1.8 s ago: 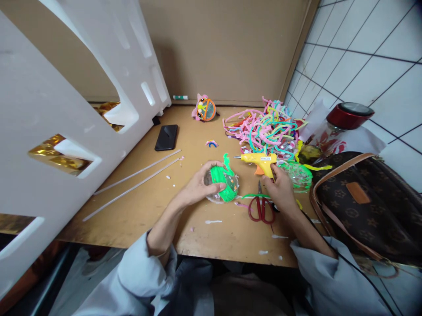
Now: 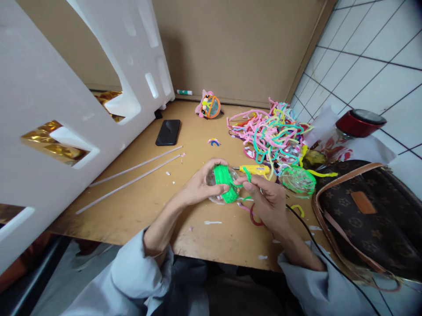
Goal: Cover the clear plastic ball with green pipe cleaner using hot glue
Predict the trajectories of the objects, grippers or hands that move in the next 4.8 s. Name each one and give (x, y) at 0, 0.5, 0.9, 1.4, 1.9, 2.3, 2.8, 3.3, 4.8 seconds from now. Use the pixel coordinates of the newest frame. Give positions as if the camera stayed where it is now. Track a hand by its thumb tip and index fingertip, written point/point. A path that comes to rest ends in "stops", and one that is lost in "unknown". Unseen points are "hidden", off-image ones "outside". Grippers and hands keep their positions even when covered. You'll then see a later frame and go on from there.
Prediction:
left hand: (228, 188)/(225, 167) (228, 187)/(225, 169) (227, 186)/(225, 169) (227, 184)/(226, 171) (228, 183)/(228, 171) (228, 182)/(229, 173) (228, 183)/(230, 175) (236, 207)/(231, 174) (226, 199)/(228, 174)

